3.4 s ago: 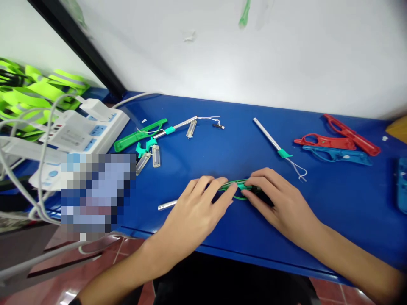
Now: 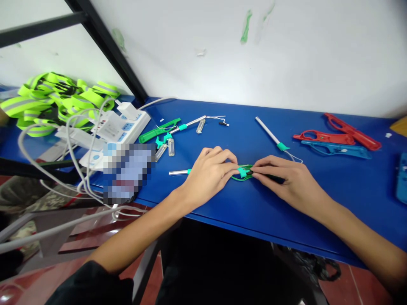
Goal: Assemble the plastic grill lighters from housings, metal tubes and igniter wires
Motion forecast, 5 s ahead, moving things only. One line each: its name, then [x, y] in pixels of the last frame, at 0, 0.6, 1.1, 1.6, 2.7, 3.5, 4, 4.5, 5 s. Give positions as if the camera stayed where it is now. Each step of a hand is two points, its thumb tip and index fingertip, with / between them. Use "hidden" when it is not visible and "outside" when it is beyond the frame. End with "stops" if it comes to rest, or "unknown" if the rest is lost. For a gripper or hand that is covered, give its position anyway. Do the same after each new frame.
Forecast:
left hand: [240, 169]/[238, 172] [240, 169]/[241, 171] [239, 169]/[237, 169] [245, 168]/[236, 169] [228, 167]/[226, 174] [232, 166]/[227, 170] [234, 165]/[230, 168] [236, 164]/[230, 168] [235, 167]/[232, 168]
right hand: [257, 173]/[248, 176] [257, 173]/[254, 177] [253, 178]/[242, 173] [252, 177]/[242, 172] [252, 176]/[244, 178] [253, 177]/[240, 176] [253, 175]/[240, 170] stops

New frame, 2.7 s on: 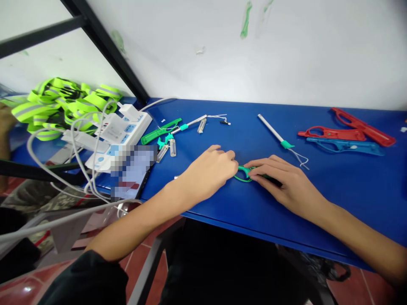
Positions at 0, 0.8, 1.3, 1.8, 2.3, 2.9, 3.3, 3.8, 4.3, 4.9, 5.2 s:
left hand: [230, 167]/[228, 174] [235, 166]/[230, 170] [236, 164]/[232, 167] [238, 164]/[232, 168] [238, 167]/[235, 168] [223, 170]/[229, 166] [226, 172]/[233, 169] [228, 172]/[235, 169] [228, 171]/[232, 171] [222, 169]/[226, 169] [223, 172]/[228, 170]
right hand: [255, 176]/[247, 178] [256, 177]/[242, 176] [256, 175]/[242, 171] [256, 175]/[243, 174] [256, 176]/[241, 173] [254, 178]/[242, 171] [253, 178]/[241, 172] [253, 179]/[241, 172] [254, 179]/[231, 173] [246, 186]/[231, 173] [246, 186]/[233, 173]

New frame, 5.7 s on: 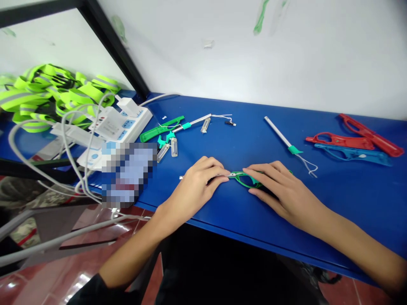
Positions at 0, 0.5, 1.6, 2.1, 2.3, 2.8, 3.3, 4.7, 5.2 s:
green lighter housing with metal tube and trigger: [245, 179] [246, 182] [246, 183] [249, 183] [248, 182] [239, 177] [234, 179] [238, 181] [238, 181]
small clear gas tank: [206, 125] [206, 125] [206, 125] [206, 125] [206, 125] [206, 127] [242, 142] [229, 182] [230, 177]
left hand: [229, 178]/[232, 178] [232, 183]/[230, 181] [224, 181]/[237, 177] [241, 197]/[249, 184] [242, 196]/[249, 184] [240, 191]/[237, 181] [241, 192]/[235, 174] [238, 189]/[242, 198] [240, 186]/[239, 176]
right hand: [252, 191]/[241, 172] [258, 189]/[247, 178] [255, 192]/[251, 183] [257, 201]/[252, 181] [253, 209]/[251, 180] [215, 130]/[205, 132] [241, 151]/[236, 142] outside unknown

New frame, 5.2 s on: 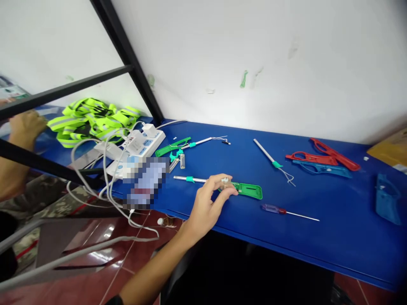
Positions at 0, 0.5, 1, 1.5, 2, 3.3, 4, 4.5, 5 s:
small clear gas tank: [225, 182] [219, 180] [222, 176] [226, 179] [226, 179] [232, 188] [233, 184] [239, 180] [249, 184]
tiny white plastic piece: hidden hidden [226, 174] [230, 178] [229, 179] [234, 185] hidden hidden hidden
left hand: [232, 188]/[231, 181] [216, 178]/[227, 181] [221, 176]/[231, 175] [224, 180]/[229, 175] [223, 178]/[230, 177] [230, 187]/[237, 182] [227, 184]/[234, 179] [222, 168]/[224, 167] [236, 180]/[235, 181]

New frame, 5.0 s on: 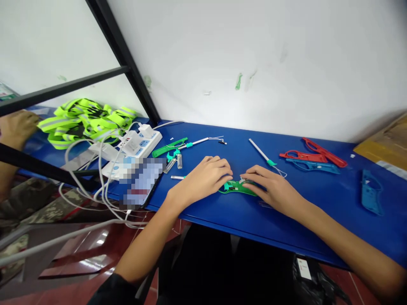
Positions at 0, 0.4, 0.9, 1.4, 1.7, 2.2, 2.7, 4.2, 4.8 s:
green lighter housing with metal tube and trigger: [230, 186] [234, 188] [239, 187] [237, 187] [237, 188] [237, 188] [236, 187] [232, 187] [229, 186]
left hand: [233, 178]/[231, 179] [234, 182]/[229, 183] [234, 180]/[227, 186] [235, 180]/[232, 184] [234, 180]/[231, 184] [234, 181]/[232, 185] [234, 181]/[232, 184] [232, 176]/[234, 181] [227, 194]/[227, 183]

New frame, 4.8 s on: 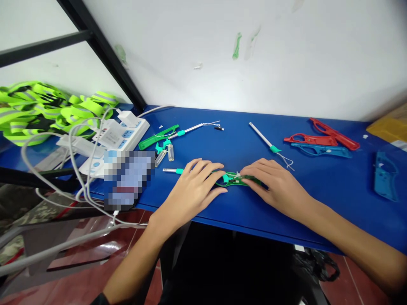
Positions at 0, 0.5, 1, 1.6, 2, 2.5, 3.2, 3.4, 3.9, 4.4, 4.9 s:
left hand: [226, 188]/[226, 176] [225, 188]/[224, 170] [225, 187]/[222, 174] [218, 186]/[216, 177] [213, 179]/[216, 174] [217, 182]/[220, 175] [222, 186]/[219, 177] [219, 182]/[219, 176] [220, 185]/[221, 173] [220, 184]/[219, 178] [222, 184]/[221, 178]
right hand: [244, 180]/[240, 178] [245, 180]/[236, 179] [249, 183]/[237, 179] [248, 186]/[243, 179] [249, 181]/[239, 180] [245, 181]/[237, 174] [241, 183]/[235, 179] [242, 182]/[234, 178] [237, 186]/[228, 176] [238, 184]/[228, 178] [240, 186]/[232, 180]

